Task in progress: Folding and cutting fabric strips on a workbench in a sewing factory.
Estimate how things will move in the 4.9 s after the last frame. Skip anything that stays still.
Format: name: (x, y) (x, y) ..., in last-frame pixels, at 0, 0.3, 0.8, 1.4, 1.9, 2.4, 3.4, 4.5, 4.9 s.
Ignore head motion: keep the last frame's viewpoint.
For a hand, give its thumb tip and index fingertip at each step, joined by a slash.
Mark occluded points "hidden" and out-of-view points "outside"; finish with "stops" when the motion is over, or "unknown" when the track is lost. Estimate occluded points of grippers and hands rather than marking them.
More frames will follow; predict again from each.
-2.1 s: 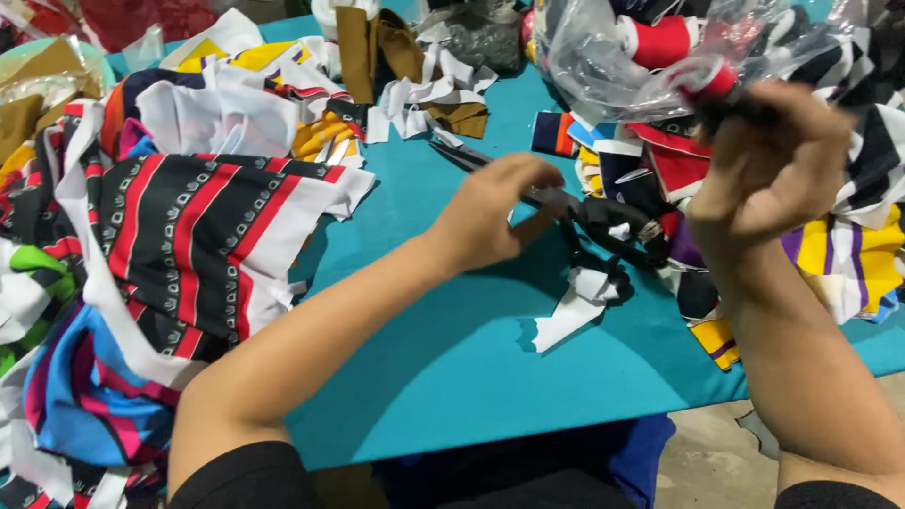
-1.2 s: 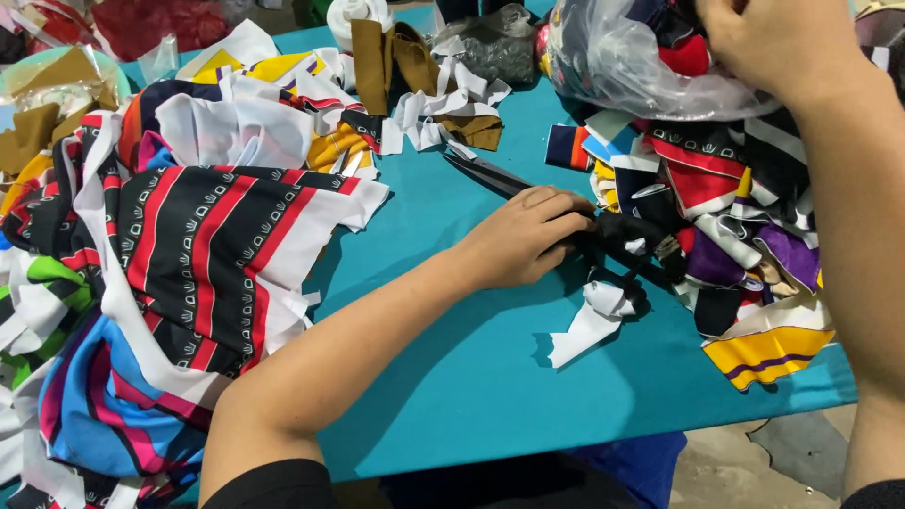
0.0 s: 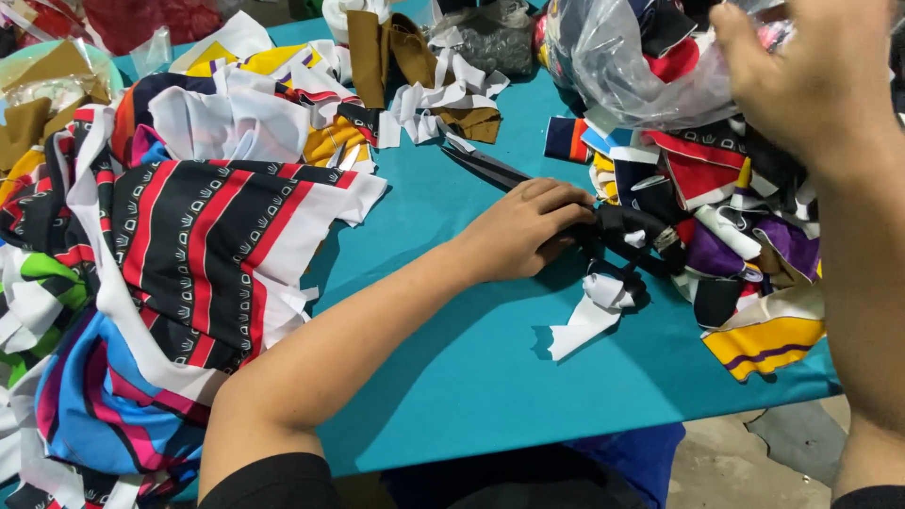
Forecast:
black patterned fabric strip with red stripe: (344, 110) (344, 110) (344, 110) (344, 110) (354, 120) (486, 246) (517, 223) (502, 263) (543, 292)
left hand: (567, 245)/(591, 216) (569, 243)/(591, 214) (566, 237)/(585, 221) (333, 230)/(330, 197) (379, 148)/(376, 115) (515, 310)/(540, 283) (432, 215)/(430, 182) (498, 298)/(483, 299) (543, 430)/(516, 398)

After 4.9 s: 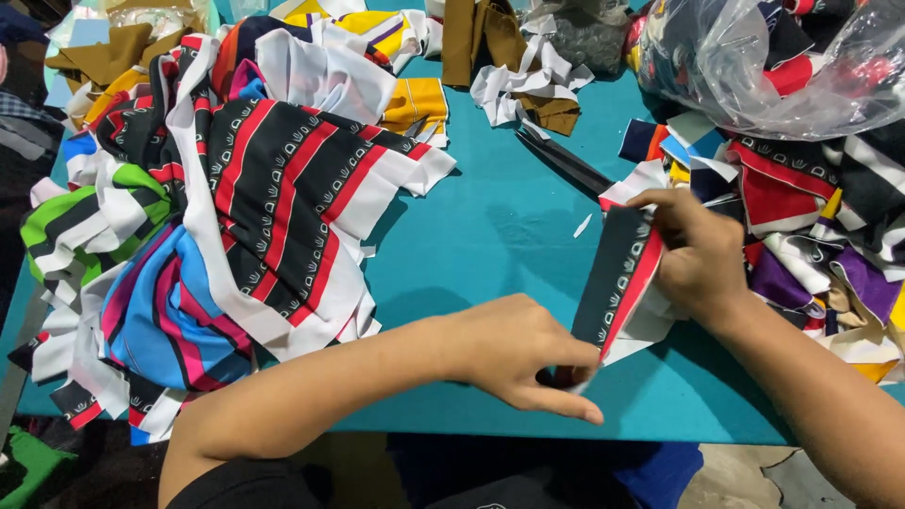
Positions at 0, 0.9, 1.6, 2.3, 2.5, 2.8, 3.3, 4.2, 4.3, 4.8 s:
black patterned fabric strip with red stripe: (619, 283) (580, 292) (580, 296) (587, 290) (572, 237) (503, 182) (504, 230) (530, 230) stops
left hand: (601, 415)/(573, 382) (570, 254)/(562, 181) (577, 263)/(577, 223) (566, 230)/(583, 221) (526, 182)/(541, 171) (402, 95)/(413, 85) (467, 175)/(462, 158) (511, 227)/(519, 209) (506, 216)/(526, 196) (504, 221)/(524, 203)
right hand: (619, 232)/(617, 203) (604, 248)/(594, 230) (594, 271)/(574, 231) (581, 280)/(570, 269) (594, 272)/(582, 262) (617, 254)/(595, 248) (610, 247)/(592, 234) (637, 211)/(624, 211) (631, 213)/(627, 207) (628, 227)/(624, 191)

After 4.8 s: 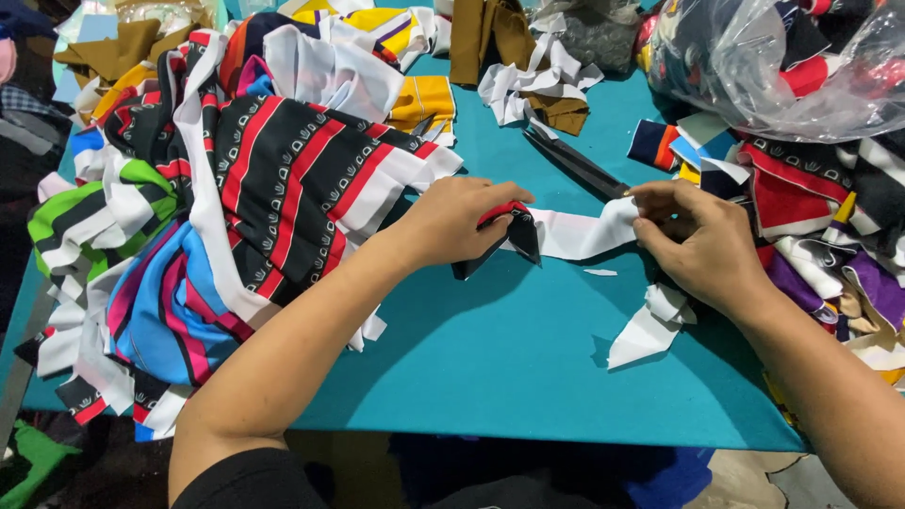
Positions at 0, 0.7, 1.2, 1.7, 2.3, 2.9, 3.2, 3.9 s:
black patterned fabric strip with red stripe: (540, 233) (545, 234) (539, 234) (535, 276) (594, 260) (591, 263) (594, 262) (605, 229)
left hand: (510, 220)/(530, 202) (505, 220)/(534, 209) (503, 211)/(520, 210) (547, 268)/(571, 256) (606, 249)/(652, 223) (589, 259)/(635, 235) (586, 259)/(625, 236) (593, 247)/(610, 206)
right hand: (636, 227)/(632, 190) (640, 243)/(624, 206) (632, 229)/(625, 207) (611, 242)/(603, 228) (641, 212)/(621, 213) (644, 219)/(628, 228) (630, 231)/(621, 228) (689, 185)/(681, 175)

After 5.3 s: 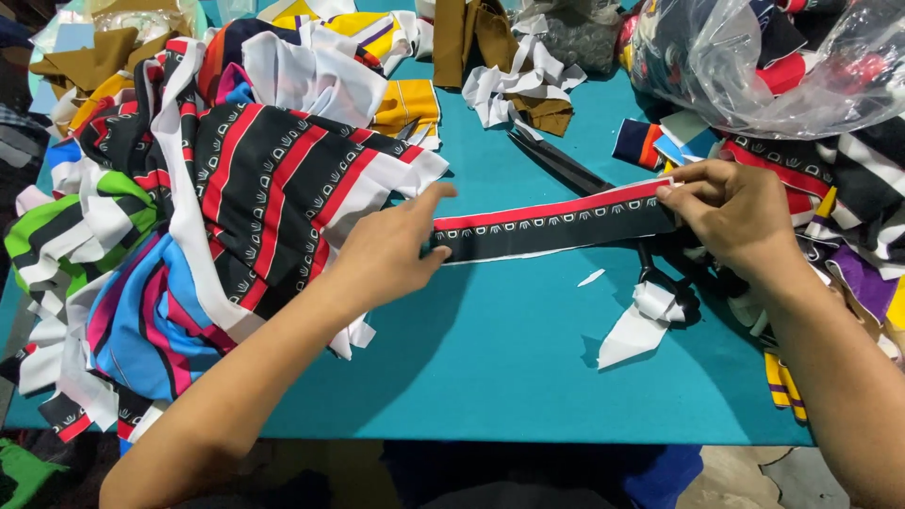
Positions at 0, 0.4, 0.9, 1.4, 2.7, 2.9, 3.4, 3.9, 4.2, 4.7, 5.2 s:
black patterned fabric strip with red stripe: (552, 226) (571, 219) (515, 241) (469, 262) (512, 251) (521, 245) (516, 248) (501, 260) (506, 259) (513, 277) (505, 285)
left hand: (451, 255)/(455, 209) (478, 284)/(485, 271) (456, 246)/(465, 230) (441, 240)/(457, 229) (453, 266)/(463, 272) (461, 271)/(472, 276) (470, 273)/(479, 279) (467, 251)/(477, 251) (475, 269)/(477, 277) (487, 282)/(497, 277) (492, 277)/(492, 267)
right hand: (663, 193)/(667, 180) (684, 175)/(684, 167) (557, 194)/(554, 190) (482, 235)/(471, 234) (555, 227)/(564, 226) (568, 212)/(572, 211) (542, 218)/(545, 217) (518, 249)/(511, 245) (527, 241)/(529, 226) (527, 255)/(529, 252) (523, 270)/(506, 247)

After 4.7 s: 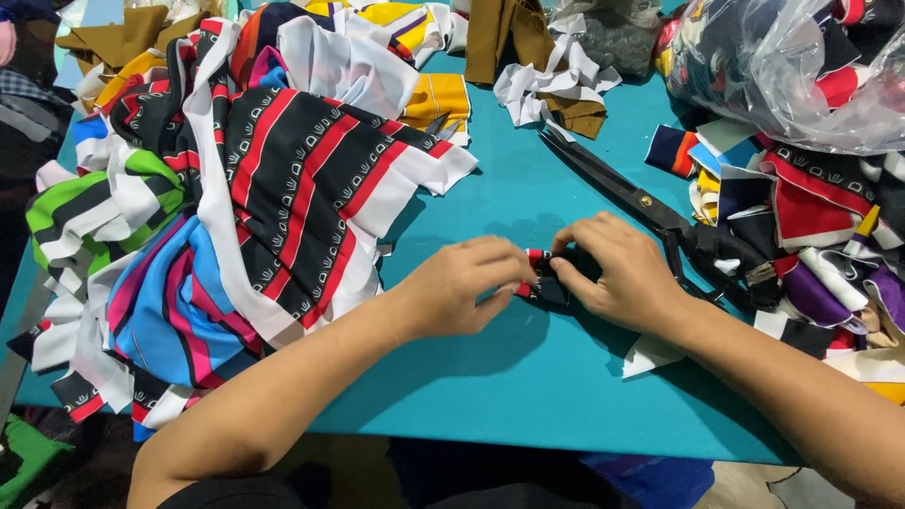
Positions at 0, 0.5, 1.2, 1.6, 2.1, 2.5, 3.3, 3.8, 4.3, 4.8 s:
black patterned fabric strip with red stripe: (542, 279) (532, 286) (533, 292) (537, 297) (530, 283) (529, 283) (543, 279) (539, 297) (903, 53) hidden
left hand: (516, 282)/(527, 277) (518, 277)/(520, 267) (528, 301)/(525, 287) (525, 310)/(524, 301) (524, 295)/(534, 270) (515, 285)/(518, 274) (531, 301)/(534, 271) (527, 299)/(529, 285) (617, 273)/(622, 275) (646, 266)/(660, 268)
right hand: (556, 256)/(557, 253) (551, 272)/(536, 247) (555, 287)/(548, 283) (554, 282)/(553, 275) (551, 289)/(545, 276) (543, 295)/(542, 274) (555, 281)/(560, 284) (557, 294)/(546, 288) outside (902, 45)/(896, 60)

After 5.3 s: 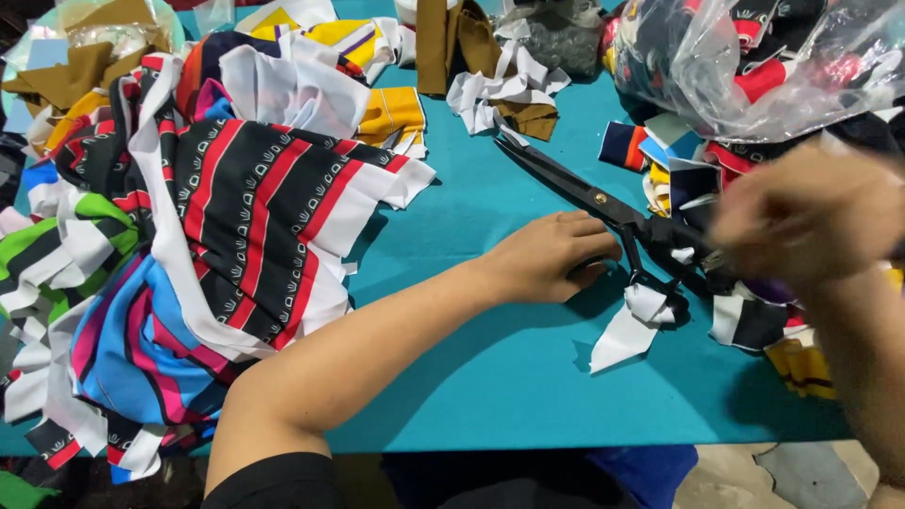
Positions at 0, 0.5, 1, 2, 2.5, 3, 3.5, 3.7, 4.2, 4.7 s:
yellow fabric strip with thin white lines: (393, 116) (393, 116) (393, 116) (394, 113) (472, 69) (548, 222) (530, 253) (516, 264) stops
small thread snips: hidden hidden hidden hidden hidden hidden hidden hidden (392, 157) (408, 107)
left hand: (600, 273)/(613, 261) (600, 275)/(605, 264) (593, 272)/(610, 264) (411, 177)/(414, 177) (460, 58)/(459, 60) (492, 221)/(496, 207) (524, 259)/(511, 253) (470, 192)/(466, 184) (392, 177)/(377, 157) (401, 120)/(407, 112)
right hand: (713, 195)/(726, 213) (573, 277)/(610, 280) (656, 286)/(671, 242) (590, 231)/(588, 191) (590, 232)/(590, 187) (583, 225)/(576, 210) (580, 252)/(566, 241) (576, 241)/(563, 231) (572, 252)/(556, 238) (567, 263)/(560, 245)

